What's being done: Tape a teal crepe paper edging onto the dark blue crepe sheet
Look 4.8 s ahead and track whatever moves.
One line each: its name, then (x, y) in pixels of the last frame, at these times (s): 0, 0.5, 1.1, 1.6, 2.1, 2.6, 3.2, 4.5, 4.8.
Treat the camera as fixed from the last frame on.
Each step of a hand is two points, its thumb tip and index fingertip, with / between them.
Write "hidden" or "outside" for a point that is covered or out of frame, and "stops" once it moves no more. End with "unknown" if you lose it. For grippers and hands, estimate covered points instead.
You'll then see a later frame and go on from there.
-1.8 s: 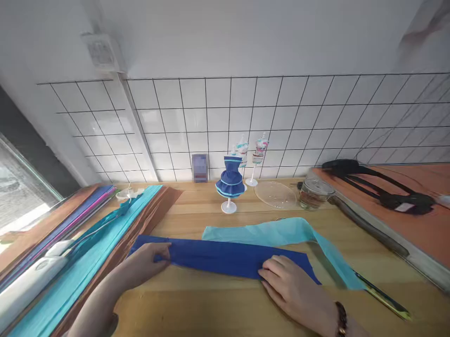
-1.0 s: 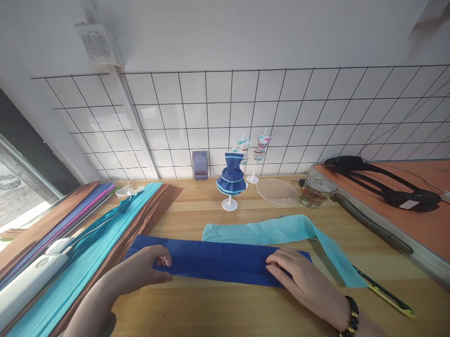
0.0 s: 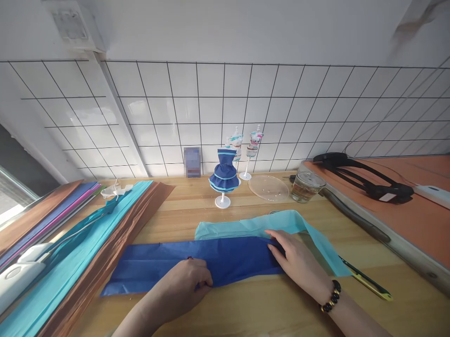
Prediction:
dark blue crepe paper sheet: (210, 260) (216, 263) (215, 264) (217, 272) (214, 286) (217, 294) (220, 264) (218, 259) (217, 264)
left hand: (204, 286)/(209, 296) (205, 259)/(207, 253) (180, 248)/(185, 252) (172, 277)/(181, 270) (180, 288)/(186, 270) (181, 303)/(183, 280) (178, 262)/(174, 268) (188, 243)/(192, 235) (231, 312)/(235, 265)
right hand: (272, 243)/(266, 233) (259, 268)/(252, 261) (270, 254)/(272, 260) (278, 269)/(273, 268) (266, 270)/(260, 263) (268, 279)/(273, 289) (281, 241)/(269, 232) (250, 291)/(245, 299) (251, 302)/(244, 301)

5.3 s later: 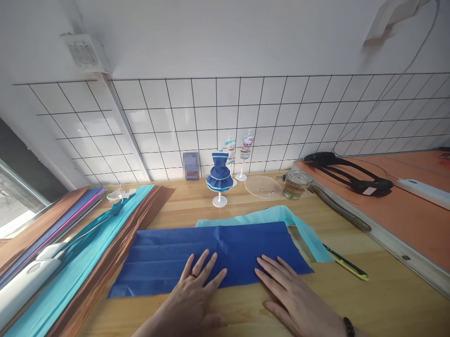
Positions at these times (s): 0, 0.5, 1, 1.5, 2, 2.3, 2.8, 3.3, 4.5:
left hand: (220, 327)/(227, 271) (165, 309)/(164, 273) (141, 311)/(136, 280) unknown
right hand: (269, 303)/(255, 274) (282, 310)/(270, 277) (297, 310)/(288, 275) (303, 310)/(294, 275) (303, 311)/(295, 276) (304, 310)/(294, 275) (260, 306)/(250, 269) (238, 302)/(231, 264) (296, 296)/(292, 260)

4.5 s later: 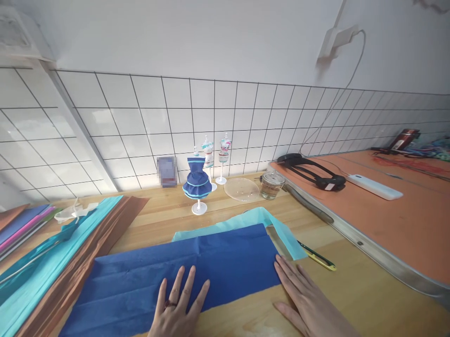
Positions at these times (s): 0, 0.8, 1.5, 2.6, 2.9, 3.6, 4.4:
yellow and black thread snips: (317, 256) (317, 256) (310, 249) (303, 256) (300, 258) (249, 233) (254, 291)
left hand: (200, 317)/(209, 284) outside/(210, 283) (198, 313)/(209, 284) outside/(209, 284) outside/(209, 284) outside/(209, 285) outside/(215, 289)
right hand: (278, 301)/(272, 263) (309, 297)/(301, 273) (340, 268)/(321, 258) unknown

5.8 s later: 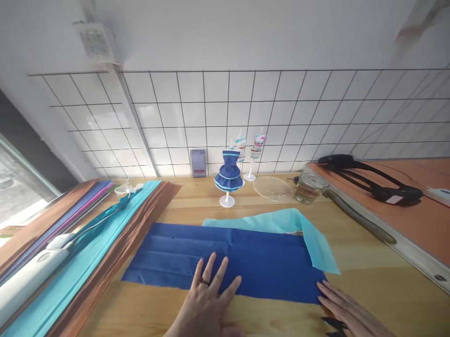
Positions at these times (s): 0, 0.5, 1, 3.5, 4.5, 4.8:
teal crepe paper strip: (283, 221) (283, 221) (283, 221) (272, 201) (283, 221) (283, 221)
thin white tape roll: hidden hidden hidden (284, 222) (289, 216) (299, 229)
left hand: outside/(242, 277) (241, 334)/(235, 270) (239, 328)/(236, 272) unknown

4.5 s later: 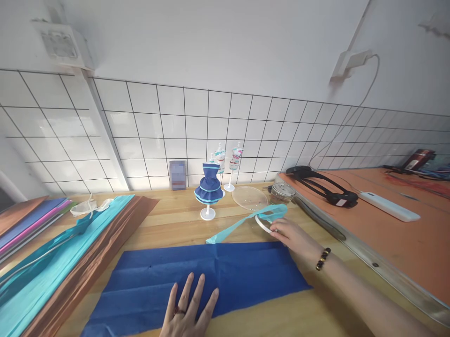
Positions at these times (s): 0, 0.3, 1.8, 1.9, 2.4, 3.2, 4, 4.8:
thin white tape roll: (266, 225) (275, 237) (231, 273) (231, 273) (233, 278) (231, 273) (221, 280) (223, 276)
left hand: (197, 307)/(217, 291) (202, 309)/(217, 291) (204, 303)/(208, 325) (203, 301)/(206, 326) (210, 325)/(201, 304) (212, 320)/outside (202, 299)/(204, 310) (201, 302)/(207, 310)
right hand: (270, 233)/(273, 238) (279, 221)/(278, 233) (209, 287)/(213, 282) (209, 287)/(214, 281) (216, 288)/(214, 275) (216, 285)/(216, 290) (215, 301)/(213, 309) (212, 302)/(210, 310)

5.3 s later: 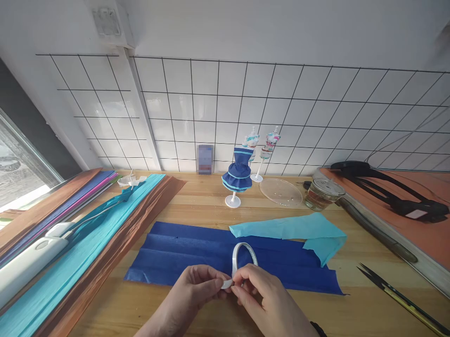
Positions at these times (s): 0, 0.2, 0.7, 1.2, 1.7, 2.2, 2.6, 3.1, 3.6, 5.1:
thin white tape roll: (245, 261) (245, 261) (244, 261) (240, 259) (234, 257) (233, 254) (233, 257) (236, 257) (230, 252) (232, 252)
left hand: (225, 282)/(231, 291) (226, 282)/(232, 291) (225, 285)/(231, 291) (228, 283)/(228, 293) (227, 285)/(229, 296) (226, 286)/(227, 295) (220, 273)/(224, 285) (227, 282)/(223, 295) (225, 276)/(227, 291) (224, 275)/(225, 283)
right hand: (236, 285)/(235, 295) (236, 283)/(235, 295) (237, 281)/(238, 296) (238, 286)/(242, 302) (238, 290)/(238, 304) (239, 292)/(236, 304) (239, 282)/(239, 293) (237, 286)/(238, 301) (233, 292)/(238, 306) (241, 277)/(232, 261)

